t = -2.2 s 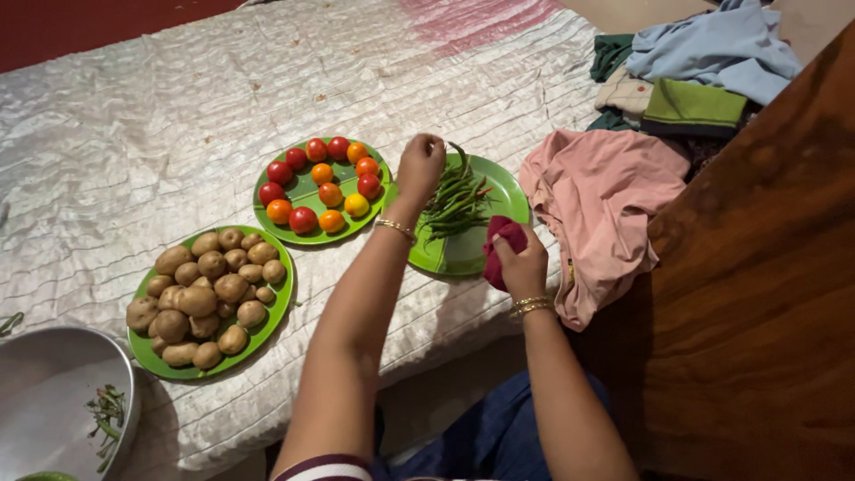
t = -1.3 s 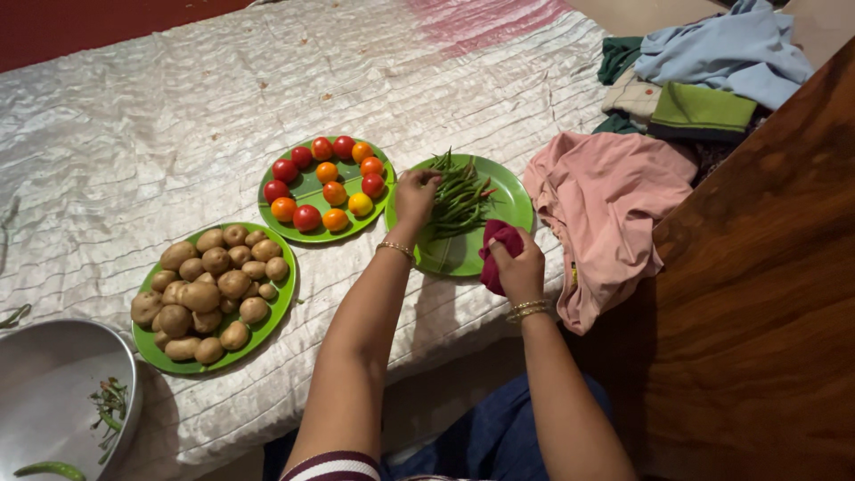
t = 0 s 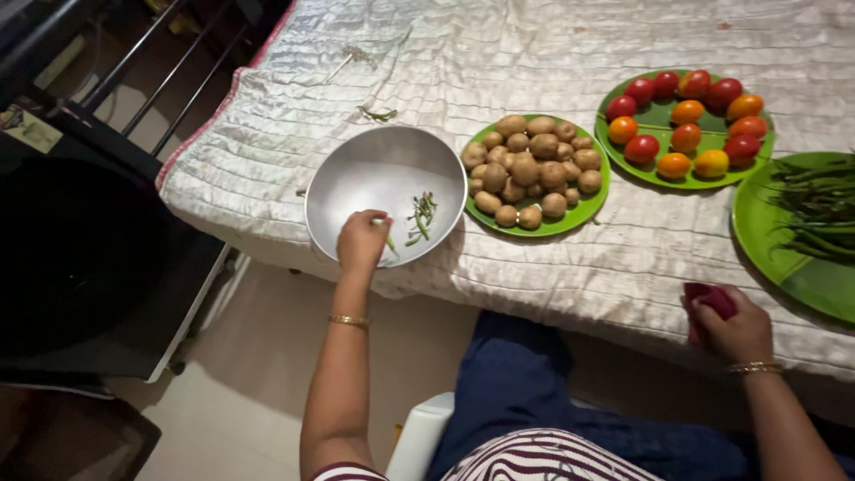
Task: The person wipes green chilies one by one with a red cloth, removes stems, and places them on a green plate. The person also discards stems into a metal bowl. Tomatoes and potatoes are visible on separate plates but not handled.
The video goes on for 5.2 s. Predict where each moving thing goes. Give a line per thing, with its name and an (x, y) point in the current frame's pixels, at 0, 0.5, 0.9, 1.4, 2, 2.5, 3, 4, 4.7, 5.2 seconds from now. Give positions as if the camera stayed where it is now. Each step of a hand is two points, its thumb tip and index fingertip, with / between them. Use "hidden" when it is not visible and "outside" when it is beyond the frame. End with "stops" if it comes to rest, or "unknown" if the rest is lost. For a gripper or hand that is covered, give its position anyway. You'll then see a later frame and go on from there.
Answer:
red cloth: (707, 307) (703, 315) (706, 313) (709, 314) (737, 289) (660, 287) (692, 289) (662, 279) (683, 307) (690, 298)
small green chili: hidden hidden hidden hidden (657, 271) (636, 280) (650, 265) (637, 279) (658, 291) (664, 283)
left hand: (389, 222)/(383, 217) (424, 229)/(400, 235) (405, 231)/(393, 231) (489, 180)/(487, 182) (645, 270)/(652, 261) (640, 286)/(647, 279) (623, 262)/(623, 263) (707, 294)/(748, 304) outside outside
right hand: (688, 296)/(706, 283) (687, 302)/(704, 295) (692, 299)/(709, 292) (694, 299)/(711, 293) (726, 286)/(774, 263) (658, 298)/(664, 268) (681, 285)/(692, 275) (663, 285)/(669, 273) (666, 292)/(677, 284) (679, 288)/(688, 269)

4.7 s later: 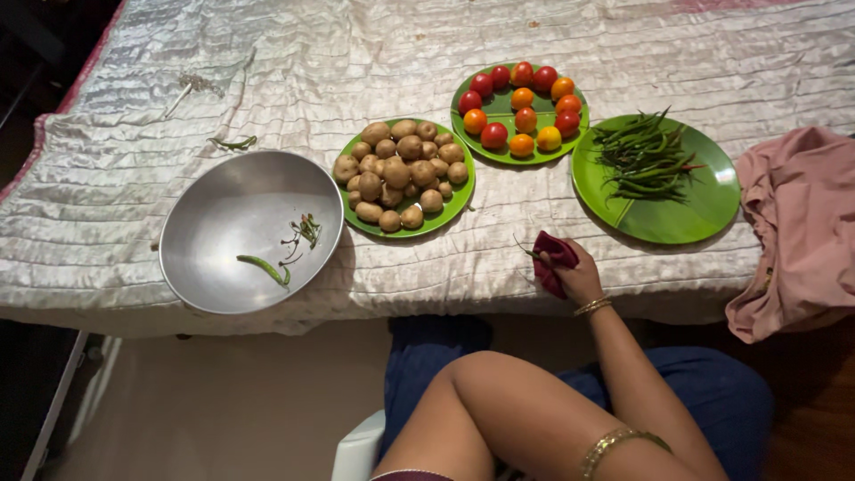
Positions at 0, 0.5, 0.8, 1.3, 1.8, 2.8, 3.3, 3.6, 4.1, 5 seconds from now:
red cloth: (552, 261) (554, 252) (558, 229) (566, 241) (544, 228) (568, 224) (607, 215) (529, 225) (560, 222) (531, 225)
small green chili: (530, 253) (533, 244) (541, 235) (535, 234) (523, 238) (540, 226) (517, 205) (525, 214) (538, 226) (539, 227)
left hand: (778, 433)/(823, 435) (794, 439)/(836, 436) (625, 248)/(624, 216) (516, 232)/(516, 231) (520, 236)/(516, 231) (522, 233)/(521, 231) (512, 221)/(511, 220) (521, 232)/(517, 225) (523, 234)/(518, 232) (520, 239)/(515, 231)
right hand: (537, 252)/(543, 243) (545, 246)/(549, 228) (555, 236)/(564, 216) (558, 238)/(565, 225) (528, 235)/(541, 217) (558, 214)/(569, 210) (598, 201)/(609, 201) (517, 231)/(529, 218) (556, 214)/(560, 214) (523, 229)/(530, 221)

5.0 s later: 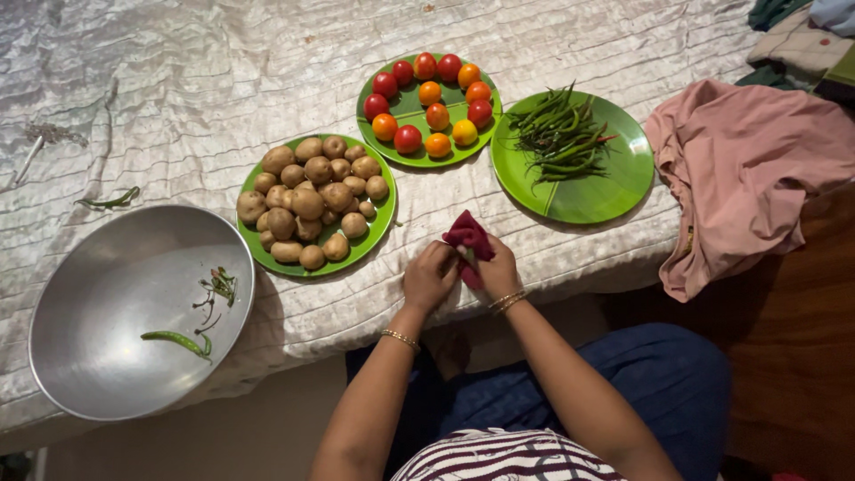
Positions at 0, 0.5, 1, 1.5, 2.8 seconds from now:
red cloth: (468, 243) (500, 229) (482, 238) (489, 250) (459, 242)
small green chili: (476, 245) (477, 245) (429, 225) (527, 157) hidden
left hand: (458, 262)/(452, 254) (458, 261)/(454, 258) (438, 238)/(434, 236) (522, 153)/(518, 151) (233, 266)/(212, 256)
right hand: (460, 249)/(466, 238) (493, 229)/(503, 222) (485, 253)/(488, 236) (481, 252)/(491, 245) (465, 258)/(467, 238)

